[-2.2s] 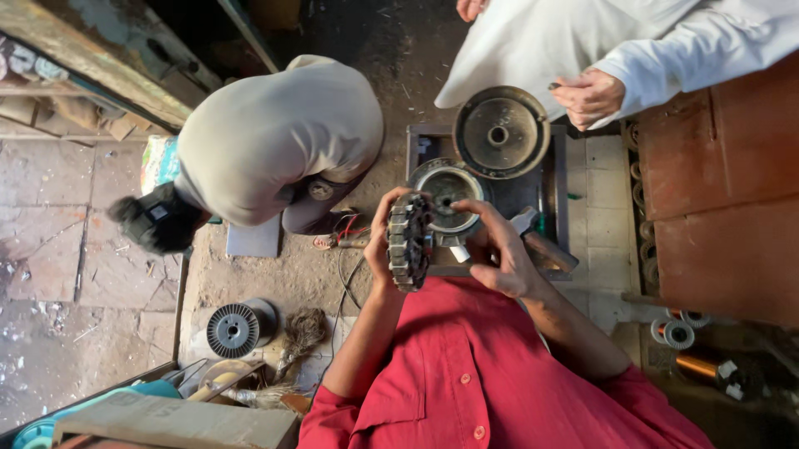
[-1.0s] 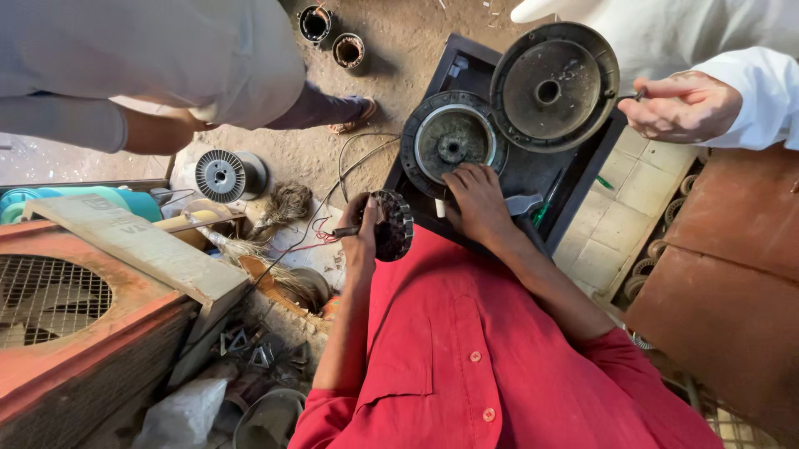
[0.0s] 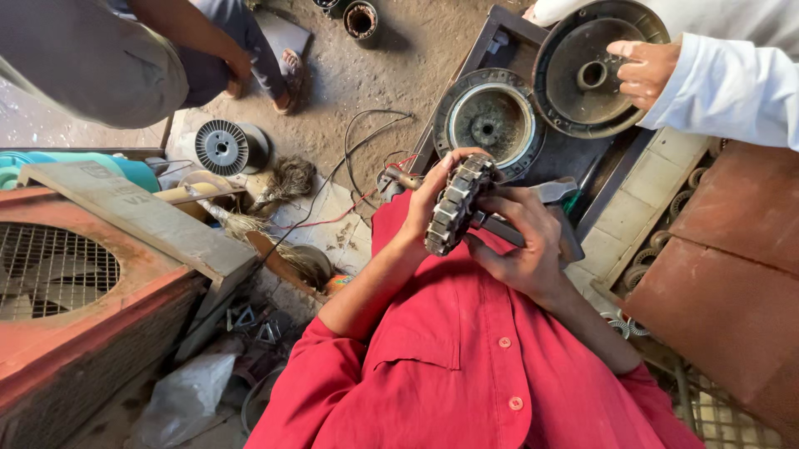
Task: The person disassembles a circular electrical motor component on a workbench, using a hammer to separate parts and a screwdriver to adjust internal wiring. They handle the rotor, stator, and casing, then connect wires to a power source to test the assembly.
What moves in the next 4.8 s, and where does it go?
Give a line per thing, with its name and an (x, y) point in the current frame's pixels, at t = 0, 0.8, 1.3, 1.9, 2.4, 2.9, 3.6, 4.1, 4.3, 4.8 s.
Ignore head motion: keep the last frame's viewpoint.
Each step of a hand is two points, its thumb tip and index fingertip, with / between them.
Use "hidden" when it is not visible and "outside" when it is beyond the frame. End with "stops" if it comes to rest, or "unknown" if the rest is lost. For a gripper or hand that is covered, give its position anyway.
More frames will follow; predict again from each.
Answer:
round motor stator with copper windings and shaft: (458, 205) (498, 200) (496, 208) (390, 213) (349, 183) (363, 136) (384, 86) stops
flat metal chisel: (502, 231) hidden hidden (450, 194) (500, 193) hidden hidden hidden hidden hidden
left hand: (443, 156)/(483, 158) (463, 224)/(462, 151) (462, 216)/(469, 165) (386, 187)/(384, 176) (362, 168)/(338, 165) (352, 112)/(341, 111) (385, 84)/(355, 67) (373, 43)/outside (394, 67)/outside (509, 231)/(505, 197)
right hand: (474, 237)/(487, 199) (517, 202)/(505, 190) (496, 215)/(490, 194) (469, 214)/(457, 190) (495, 207)/(500, 177) (404, 149)/(411, 122) (397, 145)/(400, 138) (377, 138)/(383, 134) (408, 120)/(413, 97) (529, 261)/(542, 160)

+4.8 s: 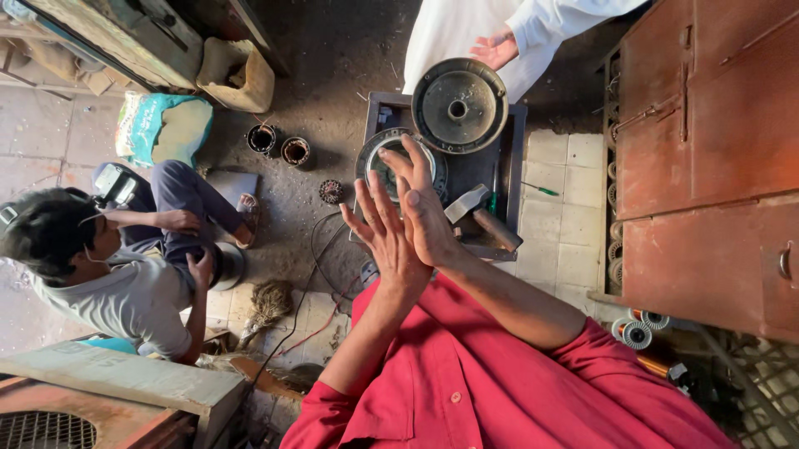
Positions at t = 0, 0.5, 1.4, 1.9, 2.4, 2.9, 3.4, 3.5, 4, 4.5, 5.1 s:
red round motor cover: (459, 106) (459, 106) (459, 106) (459, 106) (459, 106) (459, 106) (459, 106) (459, 106) (459, 106) (496, 109) (504, 115)
white cylindrical capacitor with wire leads: hidden hidden hidden (414, 222) (391, 230) (352, 232) (331, 264) (335, 264) (332, 261) (330, 262) (335, 255)
left hand: (422, 212)/(398, 180) (431, 214)/(426, 162) (453, 158)/(447, 102) (427, 224)/(400, 211) (394, 232)/(385, 228) (344, 226)/(350, 224) (325, 259)/(330, 254) (330, 262)/(333, 256) (327, 261)/(329, 251) (328, 263)/(328, 249) (332, 255)/(333, 241)
right hand: (417, 200)/(410, 143) (410, 240)/(403, 180) (506, 150)/(477, 108) (441, 245)/(436, 228) (431, 258)/(417, 239) (415, 223)/(409, 196) (411, 223)/(408, 200) (413, 223)/(409, 201) (408, 225)/(403, 196) (475, 154)/(477, 113) (502, 141)/(507, 128)

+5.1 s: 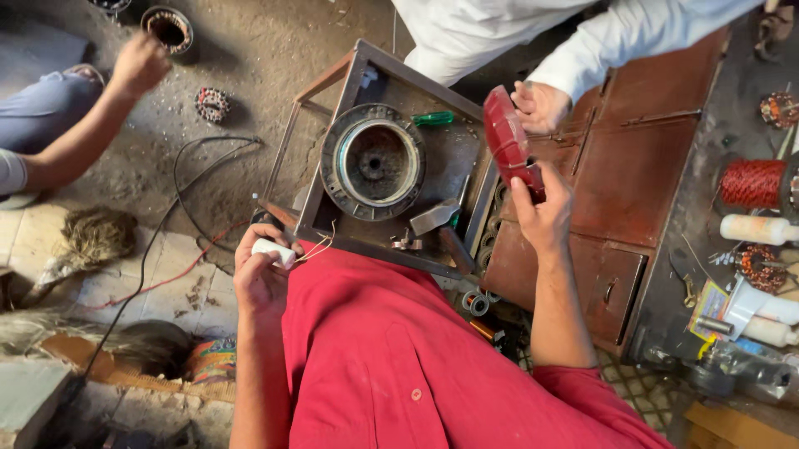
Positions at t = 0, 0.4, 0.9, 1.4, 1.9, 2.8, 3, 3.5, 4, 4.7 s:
red round motor cover: (511, 141) (494, 200) (497, 234) (462, 247) (455, 248) (453, 250) (430, 255) (376, 255) (403, 261) (452, 276)
white cylindrical capacitor with wire leads: (273, 253) (304, 255) hidden hidden hidden hidden hidden hidden hidden (390, 299)
small dark broken metal piece: hidden hidden hidden hidden hidden hidden hidden (469, 67) (513, 146) (507, 278)
left hand: (273, 255)/(275, 235) (299, 252)/(307, 239) (502, 323)/(502, 280) (469, 315)/(478, 302) (460, 310)/(469, 299) (427, 305)/(437, 281) (424, 308)/(418, 283) (388, 306)/(361, 295) (402, 311)/(375, 296) (442, 320)/(423, 293)
right hand: (516, 182)/(524, 169) (532, 263)/(540, 238) (513, 310)/(522, 281) (478, 314)/(479, 306) (472, 312)/(472, 306) (467, 308)/(460, 284) (460, 305)/(446, 282) (467, 93)/(484, 70) (515, 155)/(524, 150) (515, 287)/(539, 250)

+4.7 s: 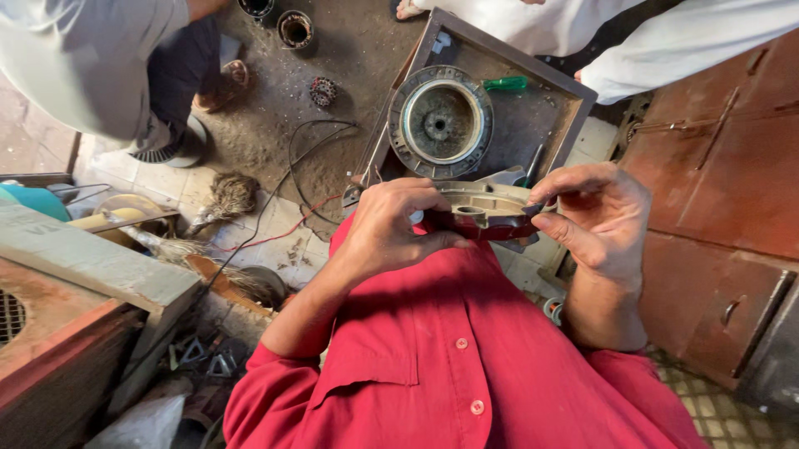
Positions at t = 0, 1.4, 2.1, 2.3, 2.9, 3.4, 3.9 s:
red round motor cover: (484, 211) (463, 213) (464, 221) (464, 218) (468, 202) (464, 194) (471, 175)
white cylindrical capacitor with wire leads: (416, 217) (422, 214) (420, 211) (420, 210) (419, 208) (429, 207) hidden
small dark broken metal piece: (534, 208) (483, 217) (484, 223) hidden hidden hidden hidden
left hand: (464, 246)/(448, 216) (457, 239)/(441, 215) (458, 243)/(448, 219) (456, 241)/(446, 219) (455, 228)/(440, 208) (462, 221)/(447, 204) (473, 214)/(466, 191)
right hand: (545, 222)/(572, 180) (490, 218)/(480, 184) (487, 222)/(465, 186) (489, 223)/(467, 188) (493, 230)/(486, 191) (485, 218)/(484, 201) (506, 203)/(502, 192)

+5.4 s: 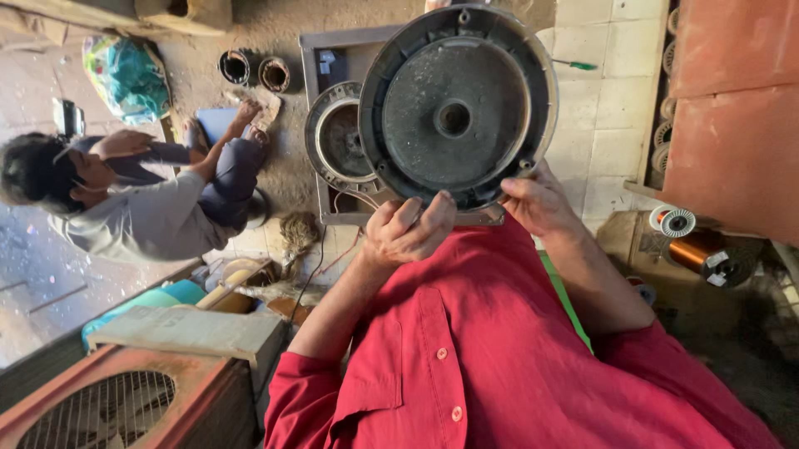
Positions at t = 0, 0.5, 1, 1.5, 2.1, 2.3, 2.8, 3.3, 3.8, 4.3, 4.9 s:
red round motor cover: (457, 110) (485, 95) (495, 142) (504, 149) (473, 132) (446, 148) (417, 173) (451, 142) (459, 130) (466, 90) (456, 87)
white cylindrical capacitor with wire leads: hidden (444, 209) (436, 221) (433, 222) (412, 240) (406, 250) (398, 246) (392, 243) (386, 240) (359, 274) (328, 313)
left hand: (437, 205)/(448, 201) (477, 207)/(456, 178) (469, 209)/(452, 196) (461, 218)/(447, 191) (465, 248)/(439, 208) (458, 258)/(432, 215) (431, 259)/(439, 233) (474, 239)/(478, 219) (405, 219)/(386, 201) (393, 250)/(380, 236) (320, 325)/(298, 283)
right hand: (510, 180)/(494, 147) (512, 180)/(511, 142) (500, 216)/(496, 204) (504, 216)/(502, 215) (544, 213)/(544, 165) (550, 204)/(524, 156) (510, 202)/(496, 173) (516, 195)/(506, 189) (509, 166)/(493, 154) (510, 123)/(501, 112) (520, 161)/(522, 153)

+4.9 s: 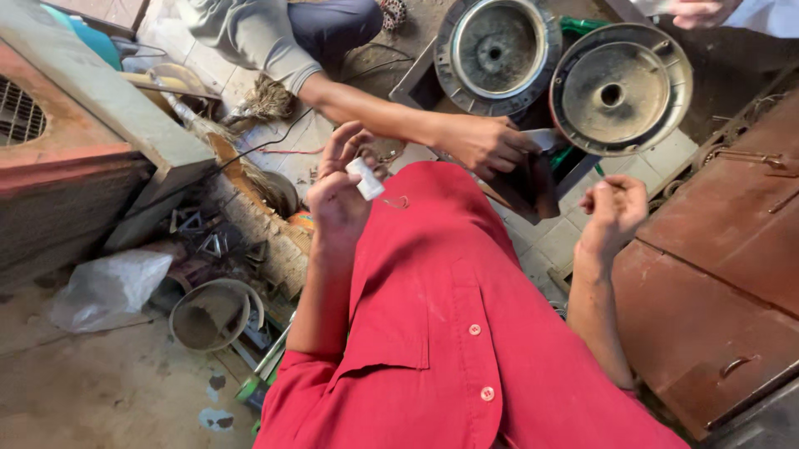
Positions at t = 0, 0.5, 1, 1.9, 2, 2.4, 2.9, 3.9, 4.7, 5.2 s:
white cylindrical capacitor with wire leads: (365, 178) (316, 186) (226, 175) hidden hidden hidden hidden hidden hidden outside
left hand: (351, 182)/(355, 126) (295, 172)/(285, 147) (192, 242)/(199, 230) (127, 283)/(126, 273) (121, 265)/(106, 224) (211, 204)/(221, 204) (149, 278)/(120, 260) outside (194, 327)/(199, 334) (195, 315)/(200, 323)
right hand: (600, 185)/(604, 180) (357, 235)/(348, 187) (251, 196)/(234, 197) (198, 95)/(168, 104) (207, 138)/(177, 138) (218, 181)/(197, 178) (146, 131)/(118, 136) outside unknown

